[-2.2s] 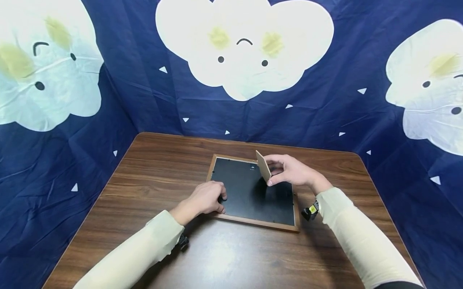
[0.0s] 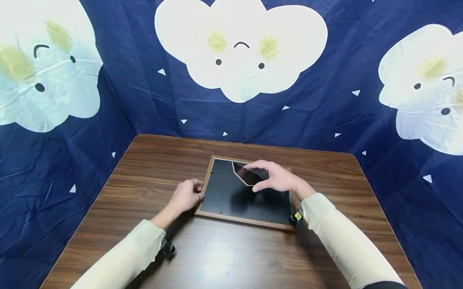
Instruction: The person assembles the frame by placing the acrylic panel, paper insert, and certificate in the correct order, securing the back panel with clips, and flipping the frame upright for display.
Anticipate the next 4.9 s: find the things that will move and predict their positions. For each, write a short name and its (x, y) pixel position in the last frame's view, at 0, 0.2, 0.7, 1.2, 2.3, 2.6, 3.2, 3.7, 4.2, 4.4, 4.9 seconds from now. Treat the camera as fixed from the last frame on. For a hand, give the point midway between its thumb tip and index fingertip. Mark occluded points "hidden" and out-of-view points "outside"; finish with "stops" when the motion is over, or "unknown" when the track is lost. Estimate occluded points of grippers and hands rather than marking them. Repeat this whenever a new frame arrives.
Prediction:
right hand: (243, 179) (240, 180) (238, 183) (234, 188) (230, 193) (230, 192) (236, 191) (243, 187) (258, 182) (264, 177) (277, 171)

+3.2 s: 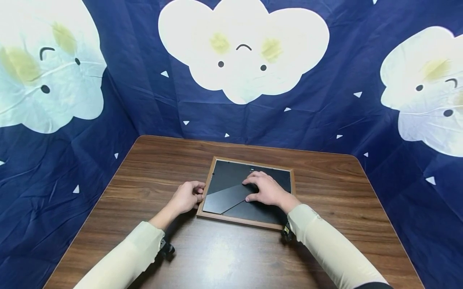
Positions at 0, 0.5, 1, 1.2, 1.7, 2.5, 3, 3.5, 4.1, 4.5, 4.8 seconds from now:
right hand: (238, 192) (245, 189) (260, 183) (266, 179) (279, 172) (285, 169) (286, 169) (286, 168) (288, 167) (292, 165) (293, 164)

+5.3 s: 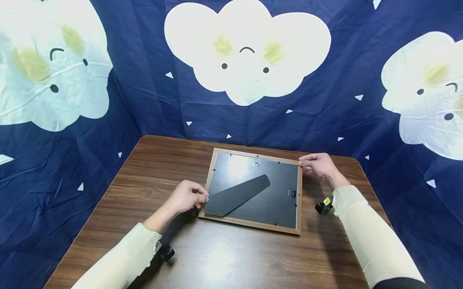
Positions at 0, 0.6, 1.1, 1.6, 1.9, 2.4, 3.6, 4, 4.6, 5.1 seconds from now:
wooden picture frame with black stand: (253, 189) (254, 182) (254, 175) (255, 168) (256, 164) (256, 163) (256, 167) (255, 167) (251, 158) (251, 158)
left hand: (201, 200) (200, 199) (200, 197) (201, 194) (202, 195) (202, 199) (204, 207) (207, 212) (213, 218) (212, 212)
right hand: (294, 162) (297, 152) (299, 143) (303, 138) (305, 141) (307, 148) (307, 156) (306, 158) (299, 163) (300, 162)

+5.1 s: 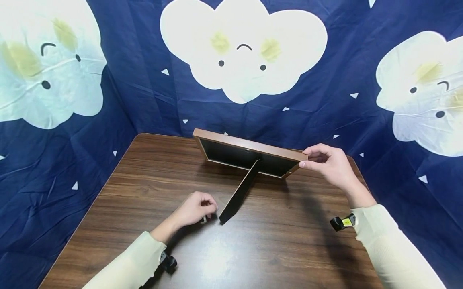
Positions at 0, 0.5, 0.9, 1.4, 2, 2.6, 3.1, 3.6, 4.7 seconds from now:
wooden picture frame with black stand: (249, 156) (249, 156) (249, 156) (249, 156) (247, 156) (244, 157) (244, 158) (241, 161) (241, 166)
left hand: (209, 210) (196, 171) (184, 147) (188, 133) (188, 130) (186, 129) (195, 131) (212, 141) (225, 145)
right hand: (297, 159) (298, 158) (301, 155) (303, 160) (297, 167) (290, 176) (286, 184) (277, 190) (244, 201)

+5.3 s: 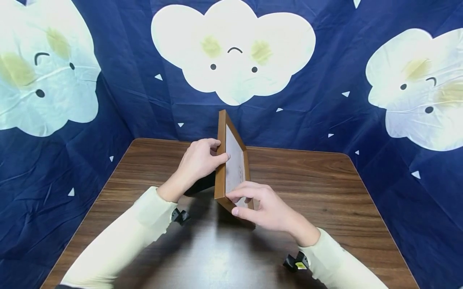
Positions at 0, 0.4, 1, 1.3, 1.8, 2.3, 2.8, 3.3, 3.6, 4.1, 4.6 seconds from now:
wooden picture frame with black stand: (234, 169) (234, 169) (234, 172) (234, 173) (235, 173) (238, 173) (241, 173) (245, 170) stops
left hand: (219, 149) (219, 150) (222, 148) (224, 148) (224, 151) (217, 162) (210, 161) (204, 151) (200, 147) (197, 139) (196, 137)
right hand: (224, 205) (220, 201) (224, 162) (226, 149) (228, 145) (233, 141) (239, 137) (248, 136) (255, 136) (269, 137) (277, 140)

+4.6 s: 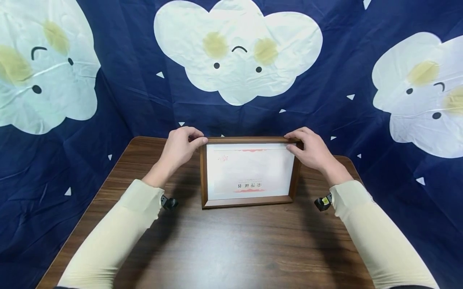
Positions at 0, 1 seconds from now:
right hand: (281, 142) (296, 145)

